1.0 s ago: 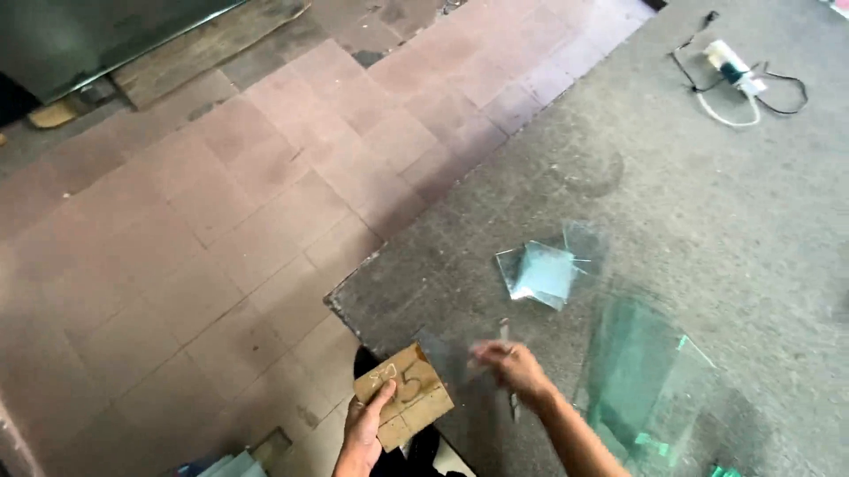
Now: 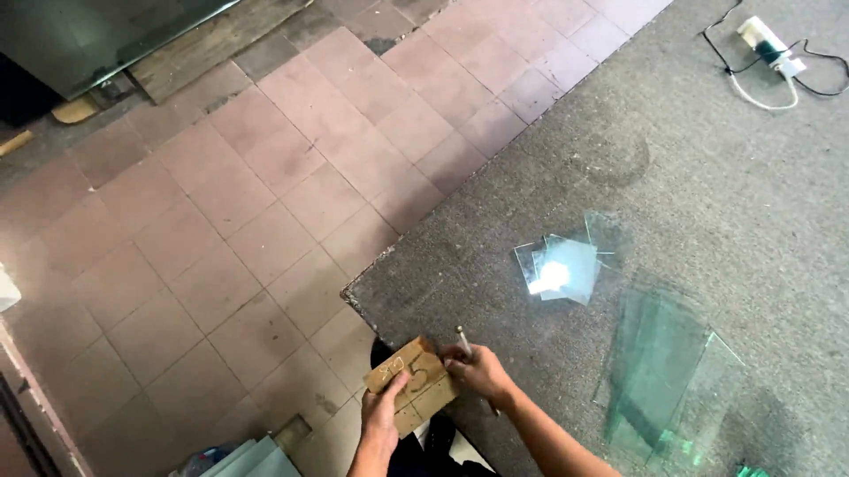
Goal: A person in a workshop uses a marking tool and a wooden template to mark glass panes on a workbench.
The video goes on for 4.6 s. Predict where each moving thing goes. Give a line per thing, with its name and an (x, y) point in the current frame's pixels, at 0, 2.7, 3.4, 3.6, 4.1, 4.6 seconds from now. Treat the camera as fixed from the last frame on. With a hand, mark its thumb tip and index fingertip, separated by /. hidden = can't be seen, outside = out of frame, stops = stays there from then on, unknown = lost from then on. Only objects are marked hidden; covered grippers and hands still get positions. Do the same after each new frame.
wooden template marked 5: (413, 386) (379, 406) (412, 390) (409, 392) (415, 394) (409, 384)
pen-shaped glass marking tool: (476, 368) (499, 359) (485, 356) (491, 314) (454, 321) (471, 344)
left hand: (406, 372)/(405, 369) (362, 391)/(340, 401) (405, 379)/(404, 377) (405, 383)/(403, 379) (410, 386)/(406, 380) (407, 374)/(397, 365)
right hand: (449, 362)/(438, 362) (484, 354)/(478, 371) (480, 354)/(480, 377) (474, 307)/(462, 328) (425, 319)/(430, 325) (442, 335)/(447, 343)

